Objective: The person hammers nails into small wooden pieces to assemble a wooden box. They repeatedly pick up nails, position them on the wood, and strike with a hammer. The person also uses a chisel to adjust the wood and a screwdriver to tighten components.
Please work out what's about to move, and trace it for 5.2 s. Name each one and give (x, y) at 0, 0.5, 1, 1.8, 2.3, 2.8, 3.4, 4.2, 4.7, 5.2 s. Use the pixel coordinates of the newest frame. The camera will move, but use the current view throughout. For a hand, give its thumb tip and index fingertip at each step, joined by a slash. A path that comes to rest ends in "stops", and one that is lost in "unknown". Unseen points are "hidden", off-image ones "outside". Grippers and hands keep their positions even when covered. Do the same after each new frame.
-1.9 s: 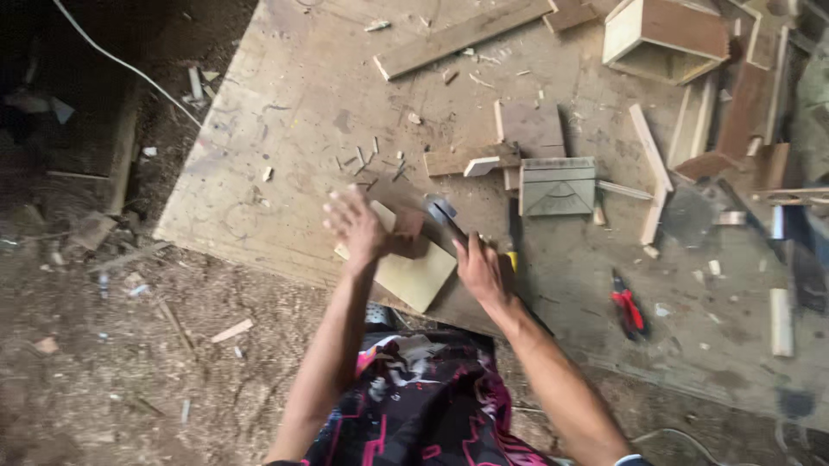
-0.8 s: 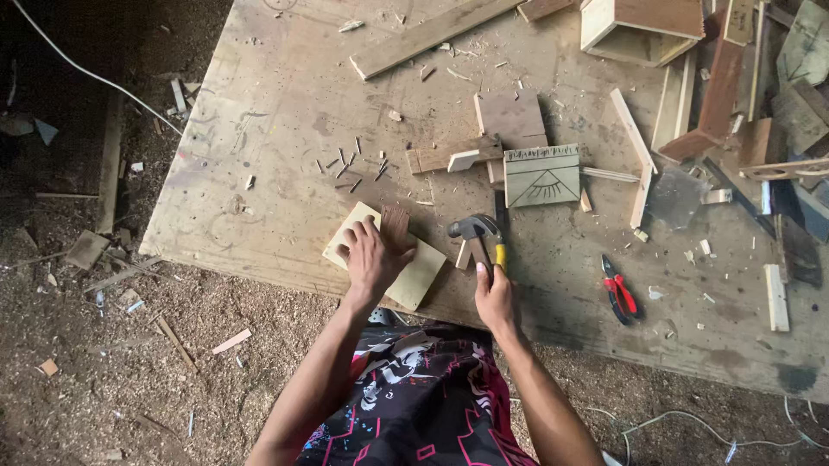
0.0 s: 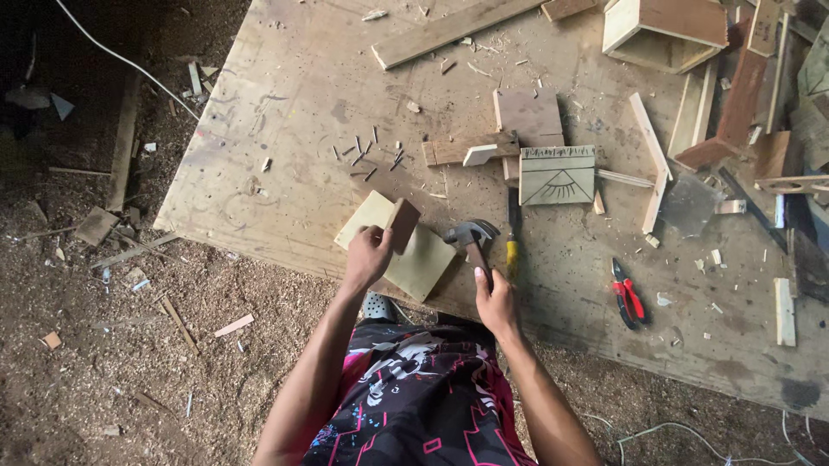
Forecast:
claw hammer with dark wooden handle: (479, 263) (478, 293) (495, 239) (463, 176) (427, 135) (434, 205) (448, 224) (455, 189) (455, 206) (472, 210)
yellow-handled chisel: (513, 237) (513, 237) (513, 237) (513, 237) (513, 237) (513, 237) (513, 237) (513, 237) (508, 236) (497, 218)
left hand: (391, 228)/(385, 233) (404, 245)/(376, 219) (410, 253)/(379, 221) (407, 242)/(392, 248) (411, 240)/(392, 229) (407, 247)/(392, 211) (396, 242)/(395, 211) (476, 188)/(464, 157) (494, 175)/(465, 201) (500, 217)/(458, 219)
right hand: (478, 270)/(484, 283) (473, 292)/(469, 277) (469, 243)/(470, 242) (444, 168)/(444, 200) (408, 123)/(417, 161) (435, 160)/(443, 191) (446, 211)/(455, 233) (449, 206)/(435, 179) (496, 256)/(516, 248) (496, 236)/(499, 246)

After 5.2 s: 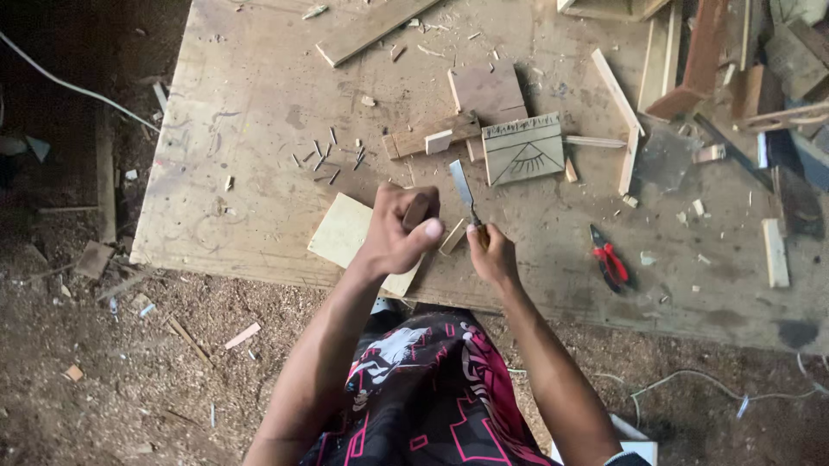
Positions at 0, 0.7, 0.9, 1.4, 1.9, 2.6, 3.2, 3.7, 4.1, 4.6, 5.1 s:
claw hammer with dark wooden handle: (412, 220) (421, 222) (425, 227) (422, 241) (410, 237) (402, 250) (349, 297) (285, 281) (301, 285) (315, 294) (299, 295)
yellow-handled chisel: (471, 211) (495, 181) (480, 184) (435, 213) hidden hidden (417, 216) (451, 207) (454, 214) (458, 222) (462, 229)
left hand: (434, 227)/(406, 228) (419, 216)/(414, 239) (424, 230)/(422, 248) (425, 252)/(423, 256) (414, 247)/(413, 249) (402, 254)/(404, 259) (285, 338)/(327, 325) (138, 318)/(180, 298) (164, 355)/(198, 325) (207, 378)/(231, 342) (153, 401)/(194, 356)
right hand: (473, 229)/(479, 239) (509, 209)/(517, 195) (504, 193)/(514, 184) (444, 167)/(445, 203) (427, 152)/(429, 191) (409, 153)/(412, 191) (414, 145)/(422, 182) (490, 139)/(485, 177) (433, 208)/(444, 225) (399, 279)/(411, 268) (437, 225)/(434, 236)

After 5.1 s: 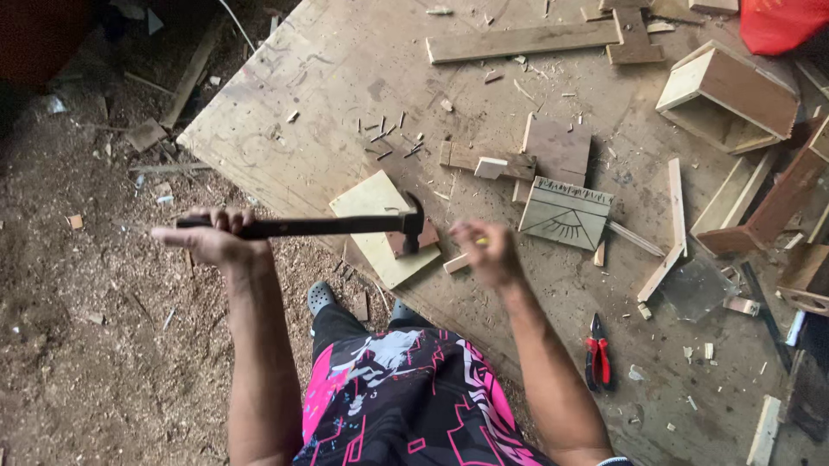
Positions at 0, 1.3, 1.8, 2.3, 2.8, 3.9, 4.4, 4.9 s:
claw hammer with dark wooden handle: (311, 227) (498, 272) (520, 251) (532, 193) (436, 198) (402, 164) stops
yellow-handled chisel: (479, 241) (564, 229) stops
left hand: (149, 243)/(200, 226) (531, 405)/(543, 385) (426, 257)/(404, 216) (412, 258)/(406, 226) (411, 258)/(404, 228) (435, 265)/(416, 240) (435, 262)/(418, 241) (431, 257)/(415, 246)
right hand: (459, 226)/(452, 237) (505, 274)/(484, 276) (525, 246)/(507, 230) (529, 167)/(524, 193) (414, 209)/(430, 184) (361, 134)/(376, 115) (370, 123)/(376, 119) (381, 133)/(390, 133)

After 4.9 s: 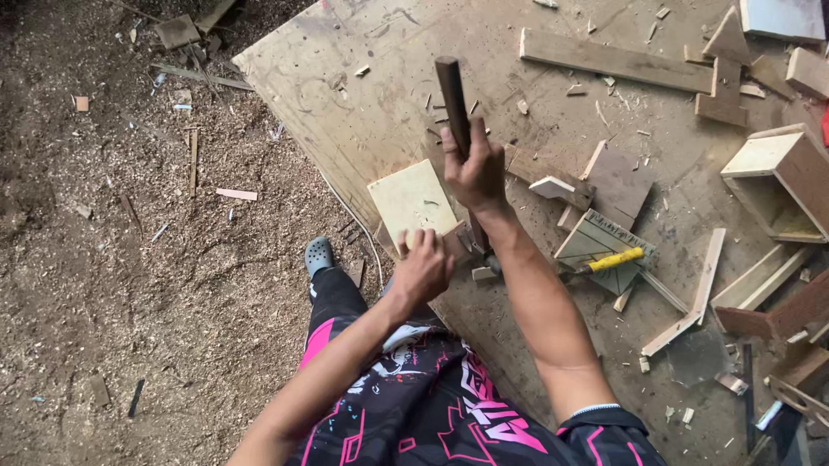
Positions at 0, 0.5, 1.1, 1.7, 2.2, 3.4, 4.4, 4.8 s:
claw hammer with dark wooden handle: (465, 166) (478, 165) (498, 185) (442, 162) (479, 160) (450, 135) (523, 175) (491, 158)
left hand: (450, 261)/(435, 246) (451, 206)/(450, 178) (438, 207)/(442, 172) (450, 226)/(445, 190) (443, 215)/(433, 175) (440, 215)/(429, 172) (440, 215)/(422, 179) (444, 210)/(426, 173)
right hand: (447, 132)/(455, 132) (463, 123)/(471, 119) (487, 156)/(494, 153) (416, 122)/(424, 125) (461, 121)/(465, 127) (431, 92)/(438, 97) (521, 142)/(525, 149) (481, 116)/(488, 118)

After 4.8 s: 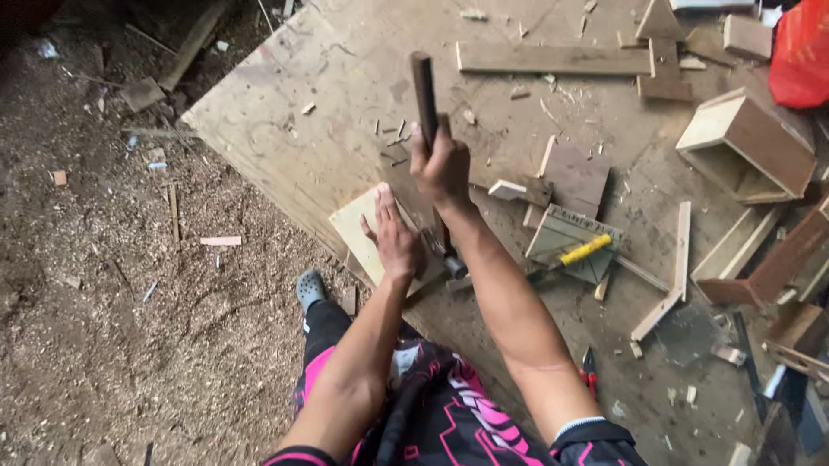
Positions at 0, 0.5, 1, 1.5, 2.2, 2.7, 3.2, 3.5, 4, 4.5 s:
claw hammer with dark wooden handle: (435, 166) (405, 140) (446, 161) (478, 188) (514, 227) (536, 238) (536, 236) (562, 261) (568, 274) (564, 285)
small reddish-brown wooden block: (429, 247) (421, 236) hidden hidden hidden hidden (450, 263) (442, 257) (446, 252) (403, 232)
left hand: (411, 222)/(386, 190) (409, 219)/(384, 189) (411, 215)/(386, 182) (415, 218)/(403, 179) (432, 225)/(442, 182) (443, 227)/(457, 184) (450, 223)/(452, 193) (446, 251)/(440, 247) (440, 262)/(432, 256) (400, 247)/(399, 237)
right hand: (417, 128)/(425, 129) (377, 93)/(386, 100) (428, 130)/(438, 139) (473, 155)/(477, 164) (524, 198)/(529, 197) (545, 215)/(547, 215) (545, 207)/(533, 220) (614, 252)/(581, 246) (597, 263)/(562, 262) (557, 264)/(550, 273)

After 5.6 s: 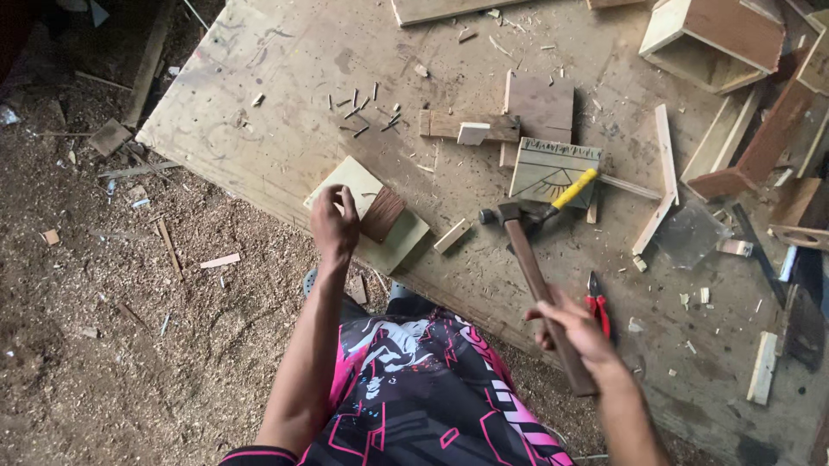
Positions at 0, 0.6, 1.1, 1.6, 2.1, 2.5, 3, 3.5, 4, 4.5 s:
claw hammer with dark wooden handle: (539, 287) (504, 282) (464, 260) (449, 257) (445, 255) (445, 253) (455, 250) (457, 247) (468, 239) (472, 242)
left hand: (347, 189)/(344, 191) (361, 178)/(351, 157) (371, 189)/(359, 151) (374, 186)/(358, 147) (379, 190)/(356, 148) (376, 191)/(354, 147) (372, 188)/(352, 145) (372, 191)/(356, 146) (388, 202)/(358, 180) (384, 218)/(363, 205)
right hand: (546, 304)/(533, 289) (498, 314)/(500, 321) (469, 293)/(476, 291) (459, 292)/(467, 295) (449, 292)/(458, 290) (451, 287)/(462, 288) (456, 283)/(465, 284) (457, 281)/(466, 280) (468, 276)/(476, 285) (472, 279)/(475, 286)

